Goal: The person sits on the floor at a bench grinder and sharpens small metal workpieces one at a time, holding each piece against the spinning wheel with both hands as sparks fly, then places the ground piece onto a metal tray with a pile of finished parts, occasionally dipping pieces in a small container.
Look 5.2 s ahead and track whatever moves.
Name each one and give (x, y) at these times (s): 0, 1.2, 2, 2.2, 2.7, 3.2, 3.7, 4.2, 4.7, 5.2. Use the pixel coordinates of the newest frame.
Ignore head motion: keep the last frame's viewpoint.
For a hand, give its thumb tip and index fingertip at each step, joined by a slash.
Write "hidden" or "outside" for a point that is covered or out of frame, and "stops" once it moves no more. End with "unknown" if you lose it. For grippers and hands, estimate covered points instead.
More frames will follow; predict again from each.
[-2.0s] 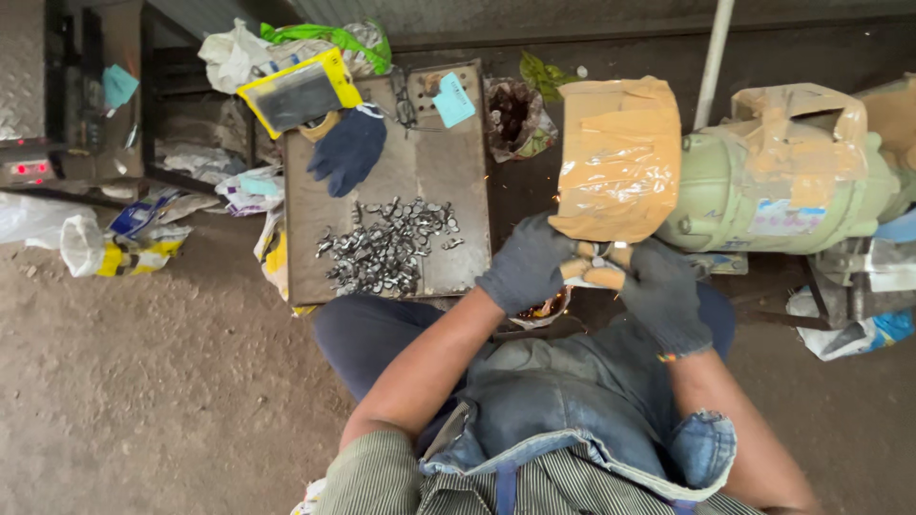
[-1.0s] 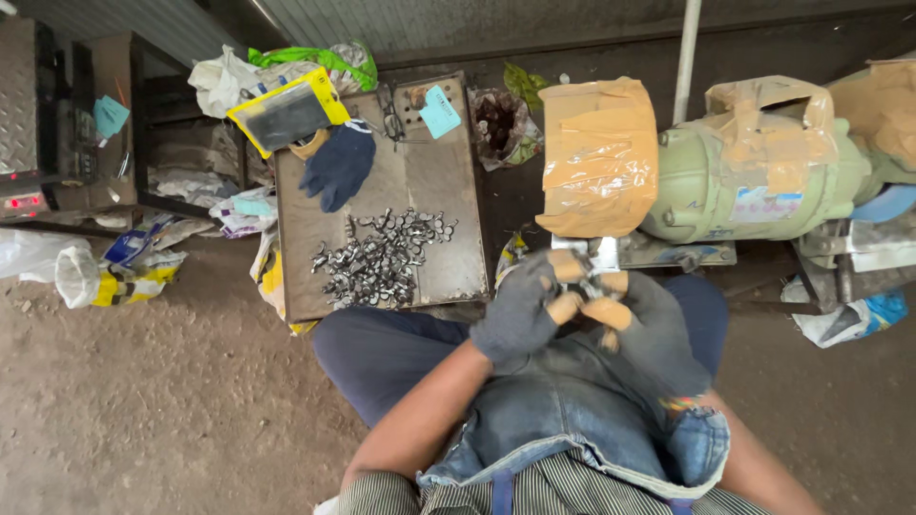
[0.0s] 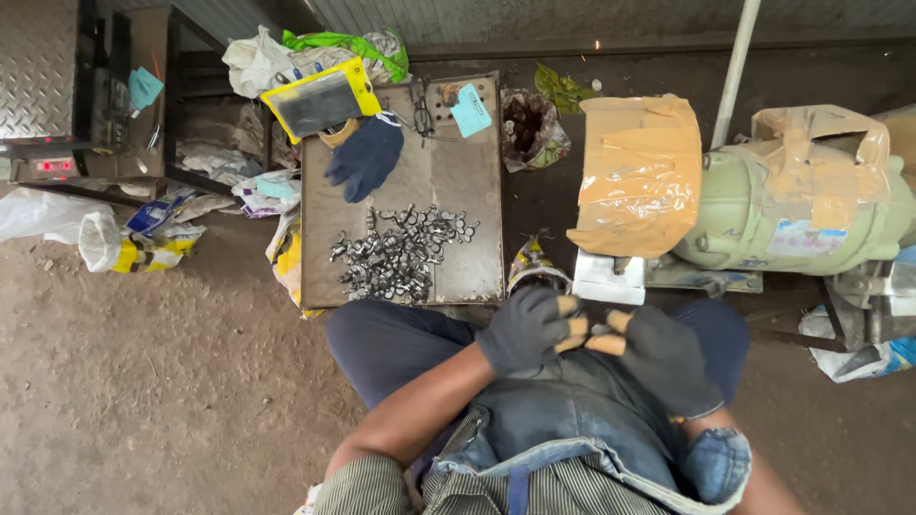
small metal workpiece: hidden (618, 271) (580, 326) hidden hidden hidden hidden hidden hidden hidden
small metal workpiece: hidden hidden hidden hidden (545, 297) (619, 269) (614, 270) hidden hidden hidden
left hand: (570, 343)/(587, 324) (606, 279)/(602, 253) (549, 320)/(560, 300) (476, 224)/(475, 189) (544, 296)/(547, 281) (606, 278)/(609, 257) (598, 288)/(599, 275) (465, 248)/(484, 224) (466, 238)/(481, 222) (396, 224)/(346, 226)
right hand: (597, 343)/(609, 321) (614, 291)/(632, 274) (585, 345)/(594, 325) (586, 350)/(585, 336) (570, 358)/(574, 331) (615, 288)/(631, 274) (608, 295)/(628, 273) (588, 347)/(597, 330) (590, 349)/(603, 330) (598, 354)/(608, 332)

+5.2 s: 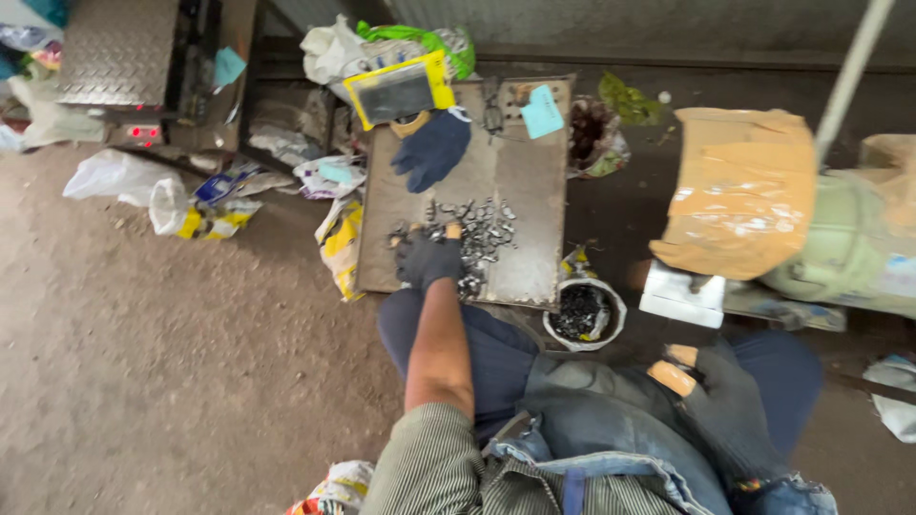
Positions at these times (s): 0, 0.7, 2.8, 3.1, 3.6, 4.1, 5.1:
pile of small metal workpieces: (461, 243) (467, 242) (499, 265) (500, 253) stops
handful of small metal workpieces: hidden hidden hidden hidden (530, 281) (555, 357) hidden
small metal workpiece: hidden hidden hidden hidden hidden (626, 310) (690, 283)
left hand: (457, 218)/(407, 215) (536, 237)/(501, 218) (546, 227)/(506, 181) (493, 222)/(495, 203) (516, 241)/(541, 253) (546, 312)/(583, 325) (669, 289)/(664, 272)
right hand: (658, 374)/(669, 352) (627, 367)/(639, 348) (532, 294)/(533, 264) (587, 343)/(591, 314) (549, 310)/(558, 261) (651, 328)/(627, 309) (681, 307)/(701, 290)

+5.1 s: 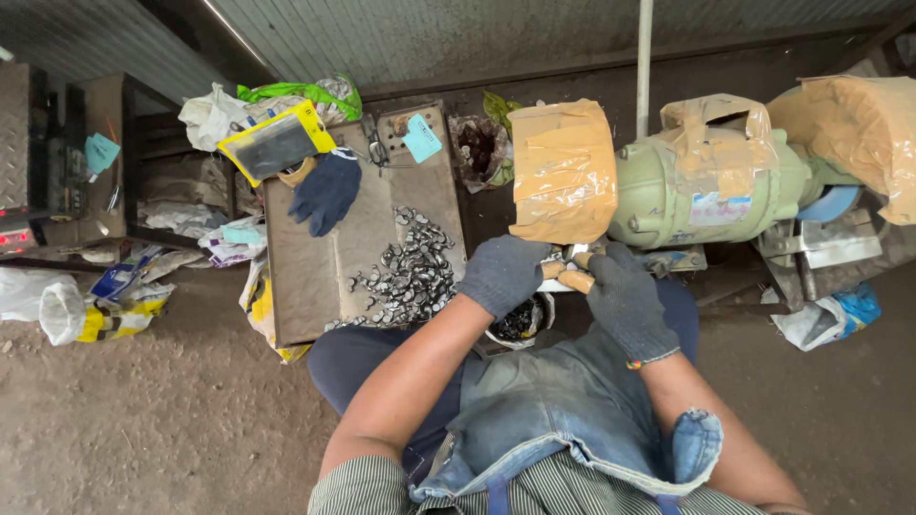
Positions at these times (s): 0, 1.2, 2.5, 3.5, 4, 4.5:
handful of small metal workpieces: hidden (528, 334) hidden hidden (503, 360) (506, 331)
small metal workpiece: hidden hidden hidden hidden (527, 327) (569, 286)
left hand: (554, 267)/(549, 254) (514, 320)/(535, 317) (548, 268)/(548, 255) (550, 274)/(540, 265) (489, 312)/(523, 317) (482, 293)/(514, 301)
right hand: (565, 280)/(578, 261) (535, 361)/(530, 311) (564, 280)/(576, 258) (561, 277)/(568, 255) (530, 352)/(533, 326) (565, 309)/(573, 279)

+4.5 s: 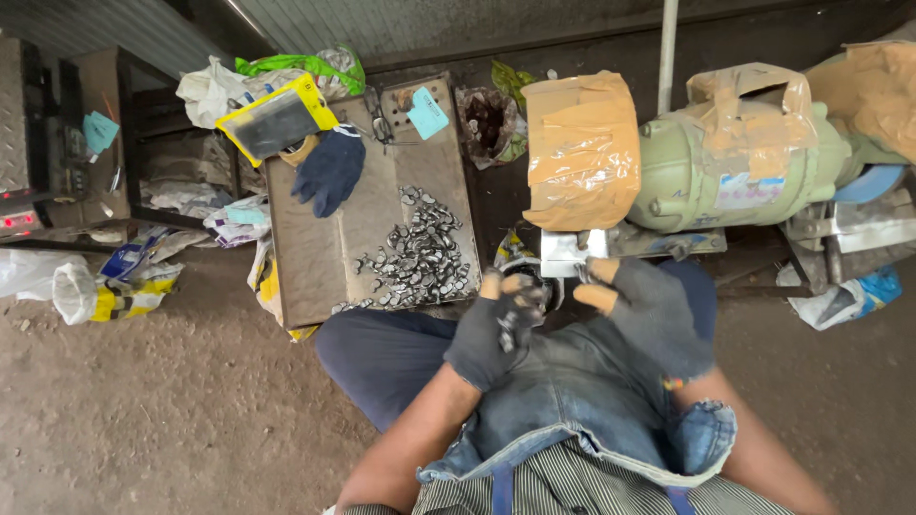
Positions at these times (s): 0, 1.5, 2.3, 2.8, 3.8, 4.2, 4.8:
small metal workpiece: hidden hidden hidden hidden (546, 330) (593, 264) (581, 250)
left hand: (492, 278)/(525, 285) (489, 298)/(516, 305) (569, 262)/(560, 236) (562, 258)/(553, 250) (546, 315)/(547, 280) (567, 270)/(558, 238) (562, 257)/(564, 244)
right hand: (579, 296)/(587, 265) (552, 346)/(552, 319) (585, 276)/(598, 254) (580, 260)/(582, 237) (556, 324)/(560, 297) (588, 285)/(605, 255) (582, 265)/(585, 239)

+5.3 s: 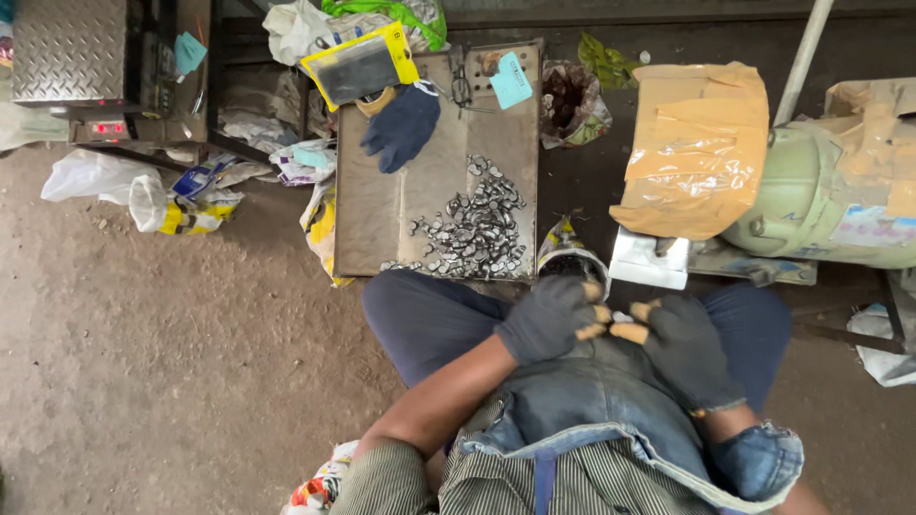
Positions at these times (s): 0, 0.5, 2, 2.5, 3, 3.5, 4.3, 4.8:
small metal workpiece: hidden hidden hidden (624, 308) (660, 252) (652, 249) hidden hidden
left hand: (589, 333)/(600, 307) (514, 257)/(517, 244) (513, 238)/(517, 211) (602, 304)/(617, 278) (639, 251)/(643, 233) (637, 260)/(637, 247) (525, 263)/(541, 244) (632, 265)/(619, 243)
right hand: (627, 339)/(630, 322) (612, 333)/(612, 314) (612, 335)/(619, 316) (641, 312)/(609, 303) (647, 271)/(666, 251) (648, 268)/(670, 247) (614, 319)/(622, 298) (657, 282)/(675, 264)

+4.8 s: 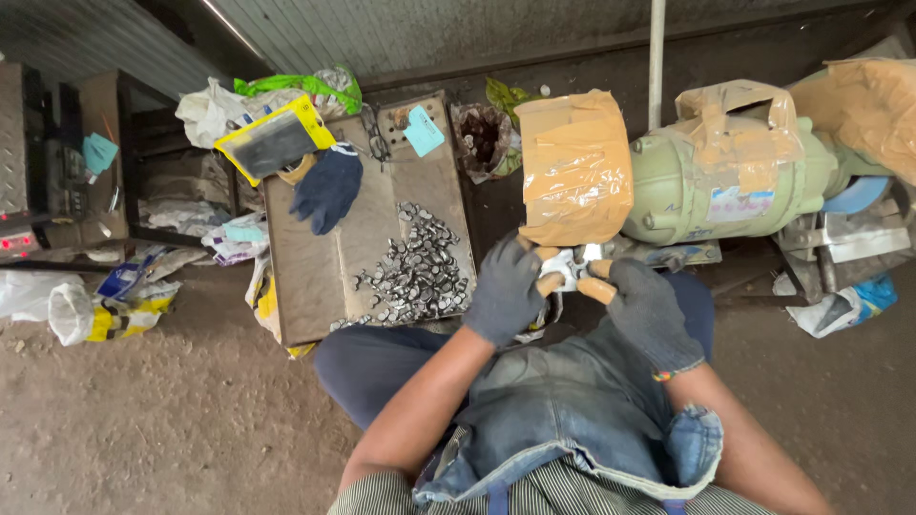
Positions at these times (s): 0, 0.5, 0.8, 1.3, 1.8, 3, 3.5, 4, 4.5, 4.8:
small metal workpiece: (577, 269) (575, 263) (579, 299) hidden hidden hidden hidden hidden hidden hidden
small metal workpiece: hidden hidden hidden hidden (576, 279) (559, 323) hidden hidden hidden hidden
small metal workpiece: hidden hidden hidden hidden hidden hidden hidden (581, 263) (574, 259) (555, 325)
left hand: (558, 276)/(542, 258) (557, 272)/(549, 265) (561, 314)/(560, 294) (452, 292)/(453, 270) (559, 290)/(565, 262) (538, 336)/(538, 322) (464, 274)/(455, 256) (566, 269)/(558, 246) (562, 274)/(559, 261) (528, 327)/(530, 314)
right hand: (585, 287)/(596, 268) (575, 275)/(586, 256) (577, 318)/(587, 297) (562, 348)/(554, 328) (590, 290)/(597, 273) (570, 339)/(573, 320) (553, 338)/(562, 313) (577, 281)/(593, 262) (575, 280)/(592, 260) (564, 341)/(571, 319)

